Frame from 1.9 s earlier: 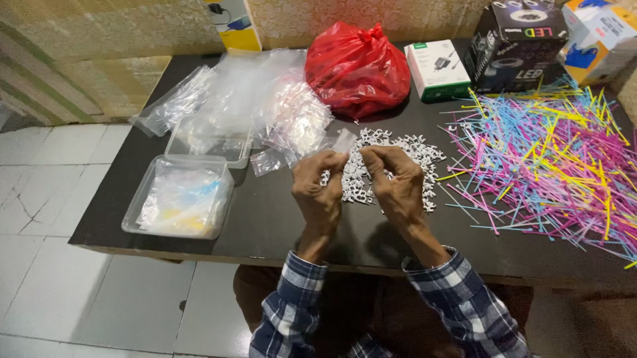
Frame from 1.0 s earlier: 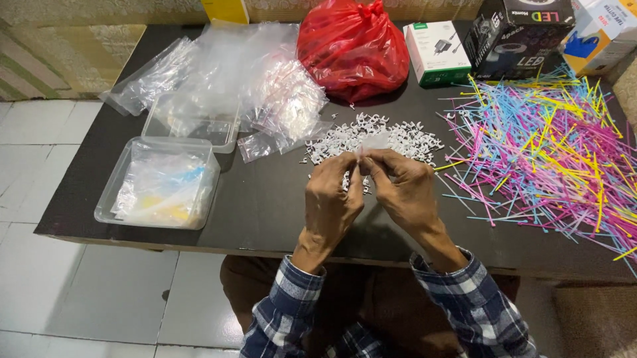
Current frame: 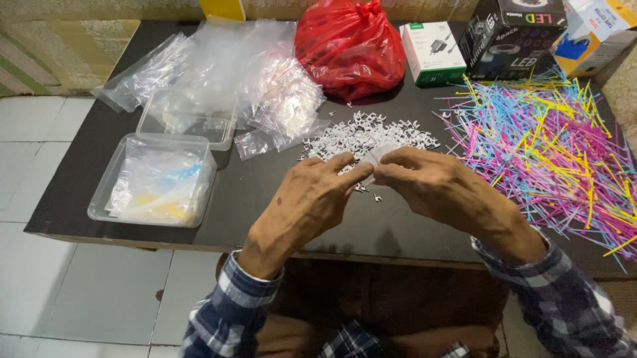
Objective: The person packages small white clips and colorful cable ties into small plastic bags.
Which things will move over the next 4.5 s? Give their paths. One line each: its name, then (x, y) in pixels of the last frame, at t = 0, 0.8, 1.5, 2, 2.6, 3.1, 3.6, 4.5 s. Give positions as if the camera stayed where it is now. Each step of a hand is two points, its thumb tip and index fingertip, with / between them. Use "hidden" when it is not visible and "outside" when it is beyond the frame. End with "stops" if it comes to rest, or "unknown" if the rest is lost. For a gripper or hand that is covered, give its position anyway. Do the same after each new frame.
small clear zip bag with red seal: (376, 159) (366, 195) (372, 200) (371, 196) (362, 178) (362, 183) (358, 167) (310, 164)
left hand: (356, 183)/(368, 166) (347, 201)/(360, 188) (361, 203)/(360, 190) (360, 191)/(357, 180) (350, 183)/(344, 173) (358, 191)/(355, 180) (342, 179)/(339, 173) (308, 171)/(302, 169)
right hand: (393, 185)/(381, 173) (389, 207)/(383, 190) (404, 197)/(373, 179) (390, 198)/(380, 179) (382, 192)/(390, 162) (383, 192)/(374, 181) (432, 164)/(426, 158) (360, 169)/(354, 156)

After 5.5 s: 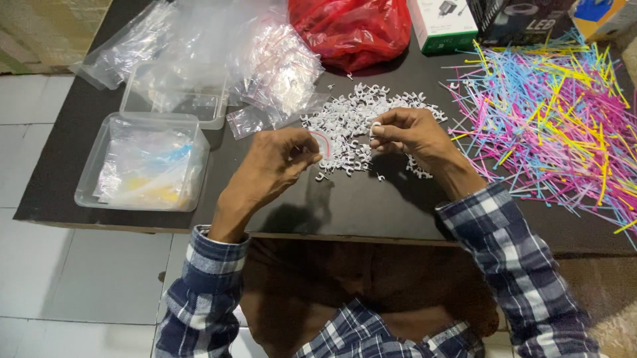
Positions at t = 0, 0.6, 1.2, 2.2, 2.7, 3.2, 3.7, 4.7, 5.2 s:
small clear zip bag with red seal: (318, 146) (336, 151) (341, 160) (338, 150) (333, 141) (335, 144) (340, 145) (329, 141) (331, 142)
small white clip: (375, 127) (339, 133) hidden hidden hidden hidden hidden hidden hidden
small white clip: hidden hidden hidden (377, 144) (376, 141) (373, 125) (343, 128) hidden hidden
left hand: (320, 155)/(315, 151) (333, 154)/(332, 149) (338, 150)/(332, 146) (334, 146)/(330, 145) (329, 144)/(323, 145) (336, 144)/(329, 141) (340, 142)/(335, 140) (325, 141)/(319, 141) (328, 142)/(322, 142)
right hand: (378, 128)/(374, 126) (342, 139)/(336, 131) (358, 159)/(340, 145) (380, 152)/(374, 141) (381, 142)/(378, 133) (384, 119)/(380, 116) (353, 133)/(347, 124) (382, 148)/(385, 139) (376, 145)/(371, 140)

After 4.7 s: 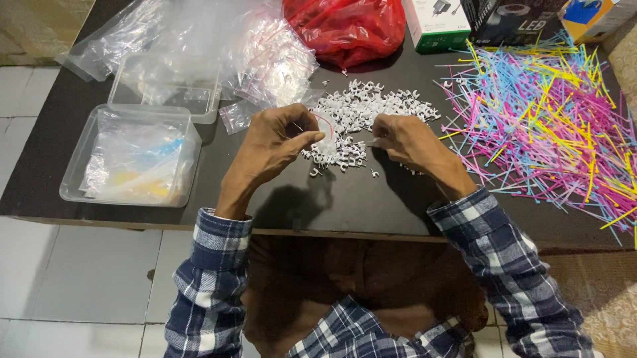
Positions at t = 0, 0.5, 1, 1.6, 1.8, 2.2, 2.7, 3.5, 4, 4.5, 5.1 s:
small clear zip bag with red seal: (324, 134) (326, 136) (327, 136) (340, 142) (344, 147) (346, 143) (325, 137) (324, 133) (327, 134) stops
small white clip: hidden hidden (369, 128) (352, 124) (347, 134) hidden hidden hidden hidden hidden hidden
left hand: (321, 134)/(314, 134) (323, 135)/(317, 136) (324, 138)/(318, 137) (339, 143)/(333, 138) (345, 146)/(337, 140) (346, 141)/(343, 136) (324, 135)/(316, 136) (323, 134)/(316, 135) (326, 135)/(318, 135) (324, 138)/(318, 138) (327, 141)/(321, 141)
right hand: (377, 144)/(380, 134) (370, 140)/(366, 135) (373, 128)/(371, 128) (362, 128)/(357, 121) (356, 137)/(351, 131) (354, 127)/(341, 105) (367, 153)/(360, 146) (372, 134)/(365, 127) (372, 162)/(355, 146) (372, 135)/(370, 131) (381, 137)/(370, 133)

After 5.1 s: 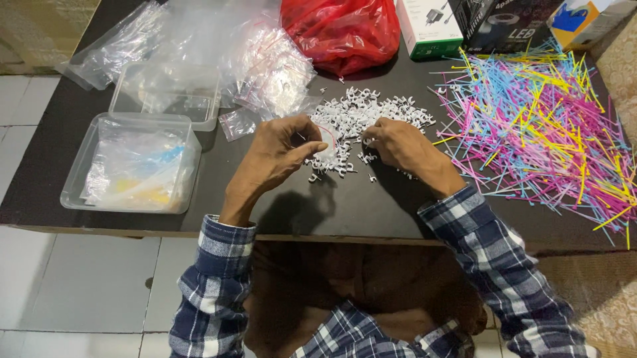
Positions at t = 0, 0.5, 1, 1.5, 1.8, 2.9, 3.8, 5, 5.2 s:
small clear zip bag with red seal: (324, 143) (330, 148) (334, 147) (342, 152) (344, 149) (334, 149) stops
small white clip: hidden hidden (362, 126) (348, 131) hidden hidden hidden hidden hidden
left hand: (324, 145)/(318, 145) (331, 149)/(324, 148) (334, 147)/(329, 145) (344, 151)/(337, 149) (344, 147)/(338, 145) (332, 145)/(326, 147) stops
right hand: (375, 142)/(365, 138) (375, 150)/(365, 145) (363, 132)/(364, 125) (352, 145)/(349, 125) (357, 134)/(349, 124) (356, 126)/(355, 120) (366, 132)/(366, 130) (373, 134)/(370, 129) (375, 132)/(372, 127)

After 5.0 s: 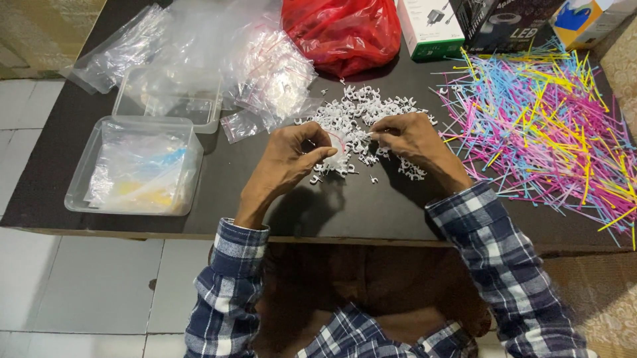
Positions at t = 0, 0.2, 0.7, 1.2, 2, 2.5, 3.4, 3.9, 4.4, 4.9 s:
small clear zip bag with red seal: (335, 151) (337, 153) (337, 153) (340, 155) (342, 151) (340, 150) (321, 159) (322, 141) (281, 140) (147, 145)
small white clip: (370, 134) (373, 132) (357, 129) (340, 139) hidden hidden hidden hidden hidden hidden
left hand: (333, 149)/(327, 151) (335, 151)/(329, 151) (337, 151)/(330, 151) (340, 153)/(337, 149) (344, 146)/(344, 142) (331, 148)/(329, 145) (328, 146)/(323, 142) (317, 151)/(319, 142) (266, 143)/(272, 141) (133, 155)/(140, 168)
right hand: (374, 136)/(372, 131) (376, 134)/(373, 129) (364, 130)/(360, 129) (348, 146)/(345, 135) (348, 149)/(347, 128) (351, 150)/(367, 110) (334, 165)/(331, 161) (340, 149)/(336, 146) (298, 154)/(295, 138) (169, 146)/(167, 127)

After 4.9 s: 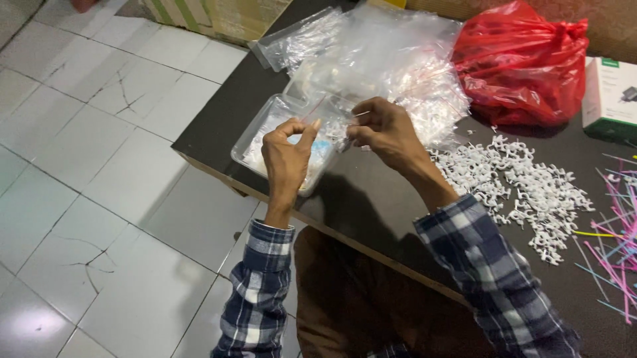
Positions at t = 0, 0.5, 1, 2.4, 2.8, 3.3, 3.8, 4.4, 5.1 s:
small clear zip bag with red seal: (328, 121) (310, 130) (310, 131) (328, 135) stops
large clear plastic bag: hidden hidden hidden (400, 43) (399, 49) (454, 88) (472, 95) (501, 73) (565, 126)
left hand: (317, 127)/(315, 138) (305, 140)/(299, 132) (303, 143)/(310, 134) (404, 138)/(401, 114) (402, 134)/(399, 109) (407, 137)/(405, 117) (440, 116)/(413, 111) (480, 71)/(474, 66) (551, 111)/(547, 106)
right hand: (351, 131)/(354, 113) (330, 127)/(332, 112) (326, 144)/(331, 145) (407, 95)/(400, 66) (406, 86)/(411, 84) (445, 94)/(440, 92) (463, 120)/(464, 114) (475, 123)/(485, 116) outside

